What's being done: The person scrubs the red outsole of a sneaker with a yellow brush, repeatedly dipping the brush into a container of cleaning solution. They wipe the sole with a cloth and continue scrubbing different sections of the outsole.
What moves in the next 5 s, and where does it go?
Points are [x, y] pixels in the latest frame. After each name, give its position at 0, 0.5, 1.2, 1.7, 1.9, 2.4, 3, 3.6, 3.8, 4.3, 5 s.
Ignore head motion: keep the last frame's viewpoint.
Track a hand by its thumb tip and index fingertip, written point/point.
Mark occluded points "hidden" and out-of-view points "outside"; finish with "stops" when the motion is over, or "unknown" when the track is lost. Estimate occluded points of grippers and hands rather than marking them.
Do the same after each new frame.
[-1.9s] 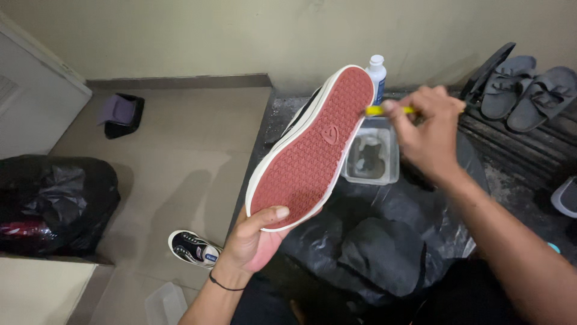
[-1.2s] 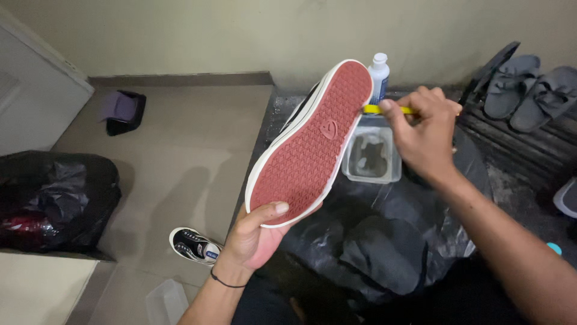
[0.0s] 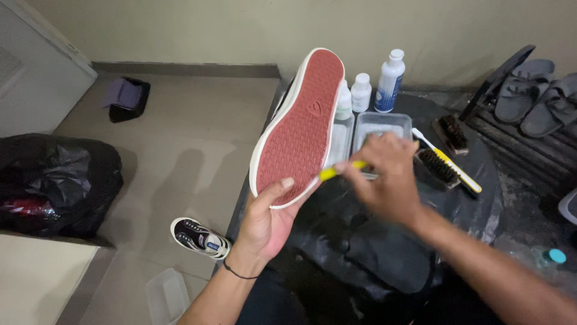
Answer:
black sneaker with red outsole: [299, 129] [296, 130] [302, 129] [304, 132] [307, 130] [305, 131] [309, 133] [310, 131] [314, 133] [325, 134] [332, 140]
small yellow brush: [362, 163] [357, 168] [343, 177] [365, 158] [346, 177] [366, 159] [356, 167] [356, 170] [384, 142] [386, 154] [412, 132]
left hand: [294, 186]/[286, 155] [294, 184]/[286, 156] [301, 184]/[292, 161] [302, 182]/[294, 157] [303, 185]/[295, 161] [304, 182]/[295, 158] [305, 187]/[297, 160] [304, 188]/[297, 159] [304, 190]/[298, 157] [306, 198]/[307, 160] [299, 207]/[305, 167]
right hand: [335, 169]/[352, 175] [327, 176]/[344, 181] [310, 198]/[332, 194] [335, 175]/[356, 173] [315, 200]/[334, 194] [336, 176]/[358, 172] [325, 190]/[347, 183] [323, 192]/[342, 187] [355, 158]/[375, 158] [357, 172]/[376, 169] [384, 139]/[397, 147]

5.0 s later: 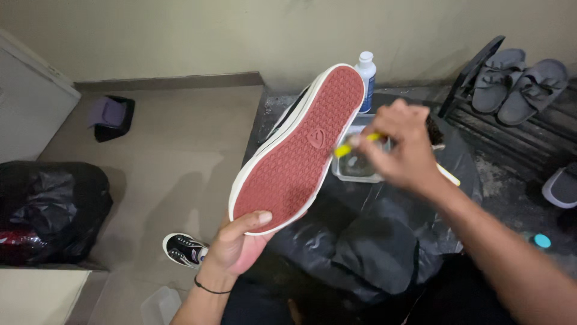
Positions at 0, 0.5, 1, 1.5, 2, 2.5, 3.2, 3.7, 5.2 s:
black sneaker with red outsole: [298, 151] [295, 153] [291, 156] [280, 184] [266, 202] [264, 212] [266, 216] stops
small yellow brush: [376, 136] [391, 116] [374, 132] [364, 140] [333, 178] [339, 167] [340, 190] [348, 174] [346, 177]
left hand: [269, 220]/[275, 180] [271, 217]/[273, 178] [270, 220]/[275, 181] [264, 240]/[262, 204] [251, 263]/[253, 228] [251, 275]/[252, 239] [252, 283]/[252, 246] [255, 286]/[253, 244] [257, 287]/[254, 247]
right hand: [350, 146]/[364, 152] [367, 113]/[375, 131] [361, 136]/[358, 147] [345, 142]/[353, 153] [308, 191]/[319, 193] [315, 171]/[330, 180] [315, 195]/[334, 210] [328, 172]/[346, 190] [321, 178]/[337, 187]

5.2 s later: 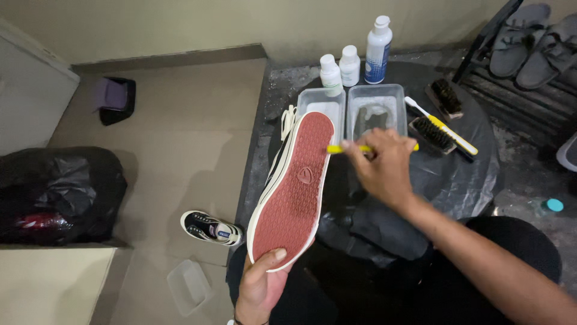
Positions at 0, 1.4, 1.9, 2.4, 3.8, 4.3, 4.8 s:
black sneaker with red outsole: [291, 192] [276, 184] [277, 185] [287, 187] stops
small yellow brush: [368, 148] [344, 212] [335, 225] [351, 205] [408, 159] [402, 169] [400, 172]
left hand: [285, 257]/[279, 220] [280, 246]/[270, 213] [280, 248]/[271, 214] [281, 253]/[273, 218] stops
right hand: [342, 151]/[358, 159] [318, 221]/[333, 226] [307, 240]/[326, 236] [318, 220]/[337, 223] [404, 165]/[407, 174] [406, 179]/[398, 179] [404, 178]/[401, 177]

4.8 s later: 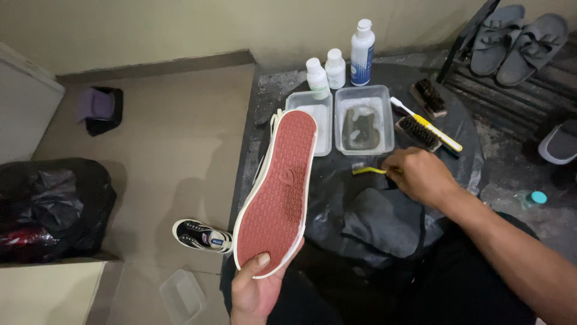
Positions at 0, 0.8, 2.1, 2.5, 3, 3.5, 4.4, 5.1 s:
black sneaker with red outsole: [278, 193] [276, 193] [280, 196] [277, 197] [271, 194] [253, 192] [239, 191] [236, 192]
gray and yellow cloth: [382, 223] [371, 209] [328, 183] [324, 197] [319, 222] [308, 242] [293, 258] [296, 274]
left hand: [267, 259]/[265, 221] [268, 261]/[261, 222] [277, 268]/[271, 227] [277, 268]/[269, 224] [276, 263]/[264, 222] [262, 255]/[251, 218] [257, 247]/[245, 217] [255, 246]/[241, 219]
right hand: [391, 178]/[387, 176] [364, 200]/[379, 199] [322, 157]/[319, 146] [314, 171]/[307, 164] [305, 193]/[298, 193] [291, 214]/[285, 216] [282, 226]/[276, 226] [275, 246]/[271, 251]

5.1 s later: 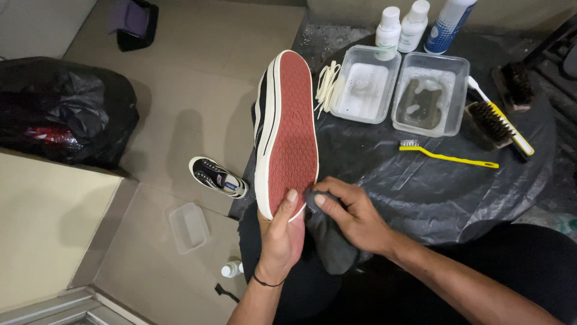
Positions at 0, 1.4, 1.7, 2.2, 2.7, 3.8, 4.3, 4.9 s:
black sneaker with red outsole: [288, 136] [294, 140] [322, 146] [341, 154] [332, 152] [296, 141] [297, 141] [337, 156]
gray and yellow cloth: [334, 237] [398, 207] [427, 181] [432, 163] [403, 187] [358, 236] [389, 222] [438, 199]
left hand: [297, 198]/[285, 167] [280, 207]/[281, 168] [300, 225]/[295, 181] [313, 239]/[310, 193] [310, 234]/[307, 188] [285, 210]/[287, 170] [264, 210]/[283, 169] [284, 226]/[300, 185]
right hand: [317, 203]/[309, 207] [381, 174]/[362, 166] [412, 140]/[400, 137] [424, 126]/[417, 118] [392, 143]/[382, 143] [326, 215]/[316, 213] [363, 209]/[353, 201] [404, 139]/[383, 132]

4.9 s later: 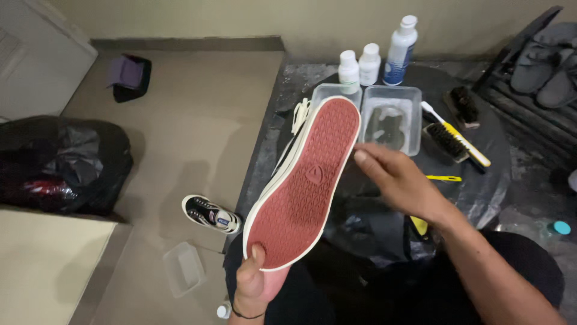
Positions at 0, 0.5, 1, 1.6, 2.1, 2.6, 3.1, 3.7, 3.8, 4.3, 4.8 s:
black sneaker with red outsole: [303, 183] [327, 182] [322, 214] [317, 219] [308, 227] [296, 237] [295, 233] [293, 231] [293, 231] [297, 232] [306, 225]
small yellow brush: [433, 177] [433, 177] [433, 177] [433, 177] [433, 177] [433, 177] [433, 177] [433, 177] [433, 177] [415, 172] [414, 173]
left hand: [258, 252]/[273, 213] [296, 262]/[300, 221] [298, 217]/[278, 170] [305, 195]/[294, 154] [294, 195]/[293, 152] [286, 200]/[294, 165] [284, 197]/[290, 163] [298, 199]/[293, 157] [299, 200]/[294, 158] [302, 195]/[298, 159] [310, 193]/[307, 155]
right hand: [358, 162]/[342, 158] [362, 153]/[352, 134] [328, 191]/[323, 170] [321, 200]/[314, 168] [308, 201]/[303, 174] [299, 210]/[298, 185] [296, 224]/[296, 185] [297, 216]/[299, 176] [301, 219]/[301, 180] [413, 168]/[405, 166] [412, 180]/[417, 176]

